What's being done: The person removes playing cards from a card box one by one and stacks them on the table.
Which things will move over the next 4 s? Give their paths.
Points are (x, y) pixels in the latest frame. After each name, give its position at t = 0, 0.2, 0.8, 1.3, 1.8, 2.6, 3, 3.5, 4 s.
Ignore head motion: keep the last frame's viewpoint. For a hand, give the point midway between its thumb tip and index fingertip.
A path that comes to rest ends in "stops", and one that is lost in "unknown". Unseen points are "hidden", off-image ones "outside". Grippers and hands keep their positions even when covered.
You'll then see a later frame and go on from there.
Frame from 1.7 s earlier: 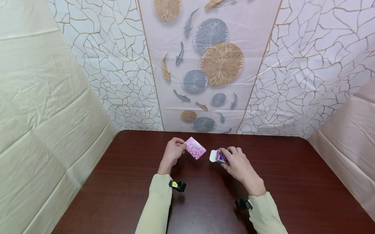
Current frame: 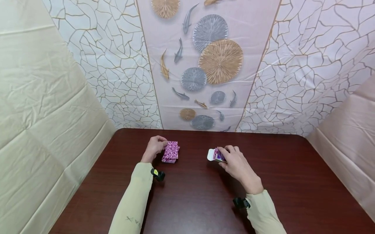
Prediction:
left hand: (172, 141) (171, 142) (170, 144) (170, 145) (167, 146) (168, 152) (178, 151) (193, 148) (209, 149)

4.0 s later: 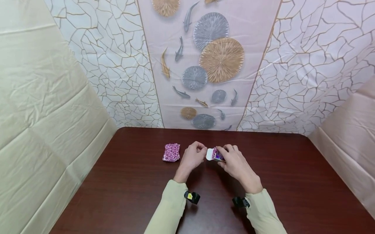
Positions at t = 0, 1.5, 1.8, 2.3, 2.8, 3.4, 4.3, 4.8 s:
pink patterned playing card: hidden (214, 151) (213, 152) (213, 152) (212, 151) (208, 150) (198, 148) (187, 149)
left hand: (209, 148) (217, 153) (216, 152) (214, 150) (211, 149) (203, 146) (192, 142) (185, 141)

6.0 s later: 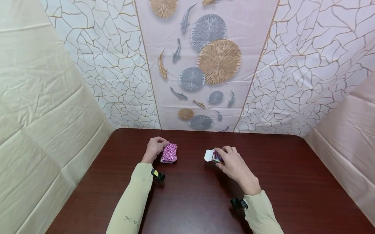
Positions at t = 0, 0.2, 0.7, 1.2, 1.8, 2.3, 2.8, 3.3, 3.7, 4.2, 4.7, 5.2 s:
left hand: (172, 142) (171, 142) (171, 144) (171, 144) (170, 142) (171, 137) (178, 138) (187, 139) (194, 140) (200, 141) (207, 145) (211, 149)

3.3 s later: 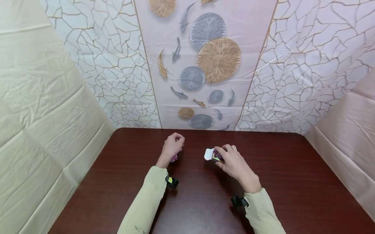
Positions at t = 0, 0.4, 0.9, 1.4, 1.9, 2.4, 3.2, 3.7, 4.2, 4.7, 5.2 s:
left hand: (187, 138) (195, 139) (201, 140) (207, 144) (212, 148) (215, 151) (215, 153) (214, 152) (215, 151) (212, 149) (210, 149)

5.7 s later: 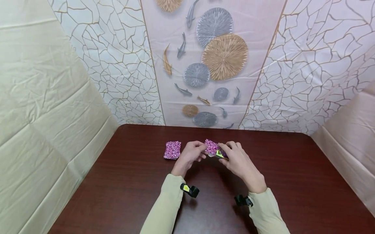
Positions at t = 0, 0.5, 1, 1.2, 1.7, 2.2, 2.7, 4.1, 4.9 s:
pink patterned playing card: (212, 147) (212, 147) (210, 146) (209, 145) (206, 144) (195, 141) (189, 142) (175, 147) (175, 149)
left hand: (211, 146) (210, 147) (206, 144) (204, 143) (199, 139) (189, 136) (185, 135) (174, 138) (174, 141)

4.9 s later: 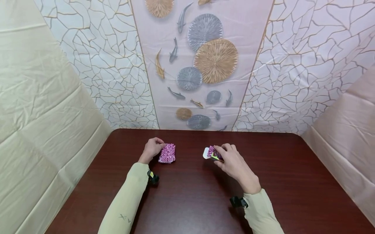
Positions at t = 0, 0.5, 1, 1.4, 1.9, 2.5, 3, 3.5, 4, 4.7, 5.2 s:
left hand: (168, 144) (168, 144) (166, 142) (168, 138) (175, 134) (182, 136) (192, 138) (205, 143) (209, 144) (212, 148) (212, 150)

